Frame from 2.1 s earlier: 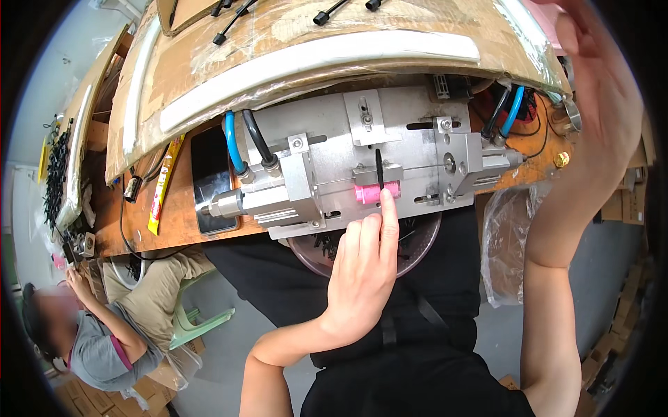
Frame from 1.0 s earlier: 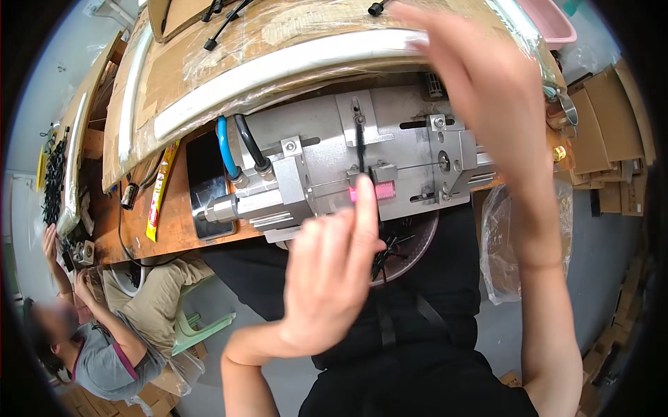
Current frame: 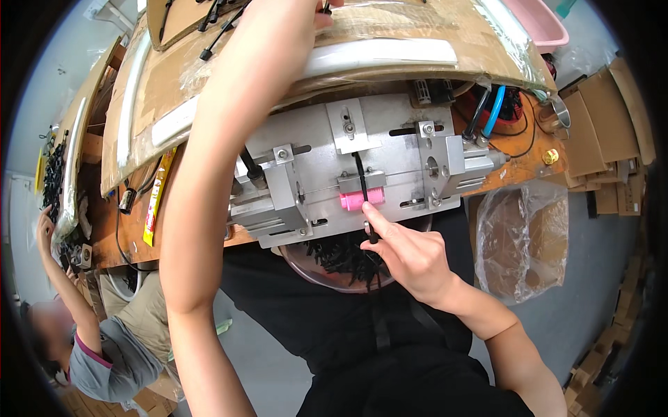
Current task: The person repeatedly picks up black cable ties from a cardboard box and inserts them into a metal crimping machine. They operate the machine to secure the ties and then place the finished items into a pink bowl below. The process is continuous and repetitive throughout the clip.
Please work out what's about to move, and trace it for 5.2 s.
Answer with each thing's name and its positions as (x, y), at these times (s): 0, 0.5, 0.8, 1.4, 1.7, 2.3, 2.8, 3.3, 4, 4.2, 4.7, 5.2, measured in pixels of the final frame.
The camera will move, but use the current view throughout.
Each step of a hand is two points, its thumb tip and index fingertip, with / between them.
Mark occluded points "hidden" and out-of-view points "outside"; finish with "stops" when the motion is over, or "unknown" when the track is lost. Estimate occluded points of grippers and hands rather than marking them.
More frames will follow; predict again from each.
black cable tie: (326, 8) (364, 181) (360, 169) hidden hidden hidden hidden hidden hidden hidden hidden hidden
black cable tie: (222, 32) (222, 32) (222, 32) (282, 39) (262, 54) (248, 37) stops
black cable tie: hidden hidden hidden hidden hidden (349, 17) (267, 65) (255, 63) (385, 171) (396, 194) (381, 208) (364, 177)
left hand: (332, 15)/outside (362, 250)/(368, 198) (358, 209)/(371, 149) (251, 67)/(268, 51) (228, 85)/(244, 62) (329, 6)/outside (246, 82)/(252, 53) (227, 108)/(240, 47) (367, 234)/(380, 188) (375, 263)/(389, 211) (387, 277)/(381, 227) (377, 244)/(367, 190)
right hand: (369, 248)/(367, 205) (429, 208)/(437, 166) (464, 126)/(463, 94) outside (294, 57)/(290, 44) (382, 11)/(380, 2) outside outside (396, 118)/(375, 133) (403, 143)/(383, 157) (383, 200)/(360, 172) (472, 166)/(453, 147)

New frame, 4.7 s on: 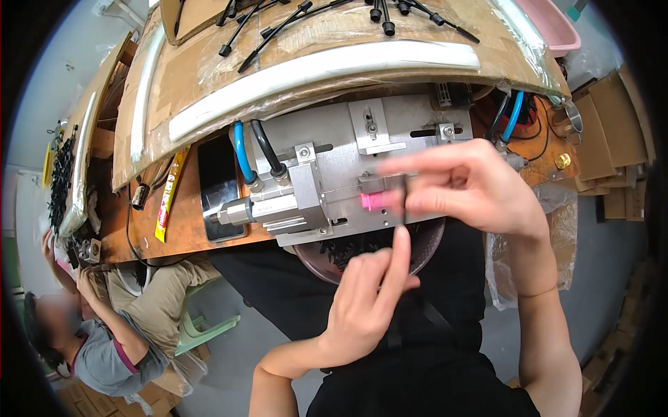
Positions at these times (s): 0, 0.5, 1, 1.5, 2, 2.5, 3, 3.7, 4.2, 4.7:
black cable tie: (268, 39) (268, 39) (300, 11) (289, 62) (388, 176) hidden hidden hidden hidden hidden
black cable tie: (403, 208) (383, 177) hidden hidden hidden hidden hidden hidden hidden hidden
black cable tie: hidden hidden hidden hidden (551, 45) (388, 193) hidden hidden hidden hidden
black cable tie: hidden hidden hidden (370, 4) (370, 4) (364, 19) (365, 185) (384, 208) hidden hidden
black cable tie: (438, 20) (438, 20) (438, 20) (438, 20) (438, 20) (438, 20) (431, 93) (409, 193) (388, 193) hidden
black cable tie: (308, 15) (308, 15) (308, 15) (308, 15) (308, 15) (308, 15) (308, 15) (279, 26) (281, 76) (383, 180)
left hand: (404, 277)/(403, 228) (394, 244)/(388, 191) (292, 13)/(281, 5) (325, 103)/(306, 88) (385, 241)/(394, 195) (365, 19)/(361, 12) (367, 255)/(372, 204) (300, 30)/(297, 25) (277, 138)/(284, 68) (381, 246)/(387, 195)
right hand: (407, 202)/(384, 172) (495, 171)/(476, 151) (414, 7)/outside outside (574, 91)/(552, 63) (390, 245)/(390, 202) outside (401, 250)/(402, 230) (394, 250)/(390, 202) (441, 243)/(454, 187)

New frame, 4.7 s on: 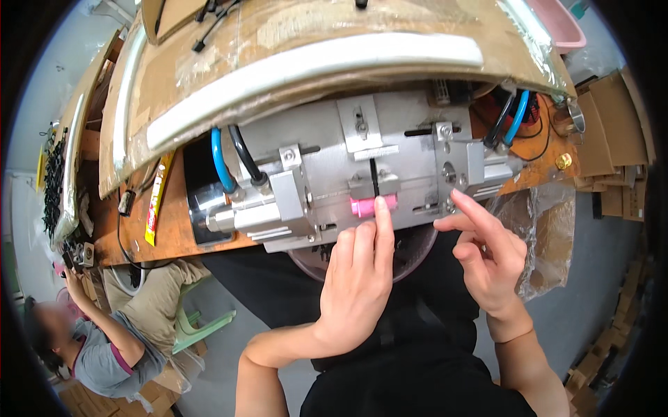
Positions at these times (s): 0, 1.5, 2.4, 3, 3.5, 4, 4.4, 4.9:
black cable tie: hidden hidden (378, 185) (380, 212) hidden hidden hidden hidden
black cable tie: hidden hidden hidden hidden (297, 4) (282, 24) (368, 179) (370, 176)
black cable tie: hidden hidden hidden hidden hidden hidden (542, 34) (438, 226)
left hand: (373, 251)/(379, 199) (365, 247)/(374, 198) (369, 256)/(378, 205) (269, 8)/outside (272, 36)/(275, 21) (237, 66)/(236, 50) (374, 247)/(376, 204) (362, 231)/(375, 177)
right hand: (435, 251)/(451, 193) (463, 218)/(486, 160) (425, 233)/(439, 181) (467, 31)/(462, 6) outside unknown

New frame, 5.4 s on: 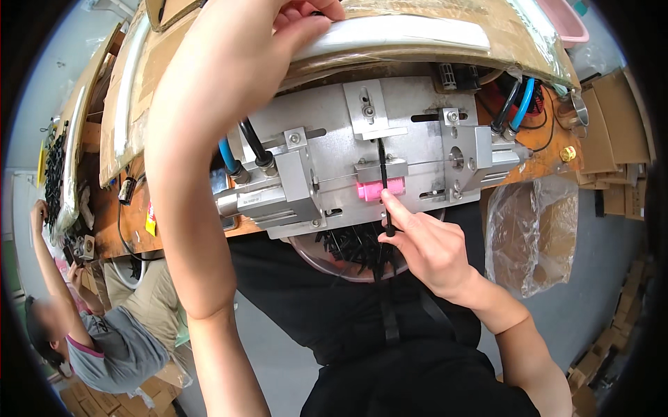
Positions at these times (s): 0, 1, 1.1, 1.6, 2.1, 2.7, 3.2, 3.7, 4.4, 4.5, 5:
black cable tie: (316, 15) (387, 197) hidden hidden hidden hidden hidden hidden hidden hidden hidden
black cable tie: hidden outside outside outside (382, 164) hidden hidden hidden hidden hidden hidden
black cable tie: hidden hidden hidden outside (399, 71) (389, 186) (381, 200) hidden hidden hidden hidden
black cable tie: (224, 17) (224, 17) (224, 17) (224, 17) (224, 17) (222, 18) (362, 164) (382, 162) hidden hidden hidden
black cable tie: hidden hidden hidden hidden hidden hidden hidden (469, 20) (381, 183) (385, 188) (385, 207)
black cable tie: hidden hidden hidden hidden hidden hidden hidden hidden (224, 16) (228, 19) (354, 199)
left hand: (318, 30)/(327, 16) (280, 22)/outside outside (317, 35)/(334, 8) (378, 235)/(386, 182) (215, 36)/(222, 15) (358, 249)/(367, 193) (384, 237)/(395, 178) (212, 25)/(217, 13) (206, 36)/(207, 25) (365, 248)/(360, 202)
right hand: (386, 237)/(388, 190) (482, 23)/(479, 9) outside outside unknown

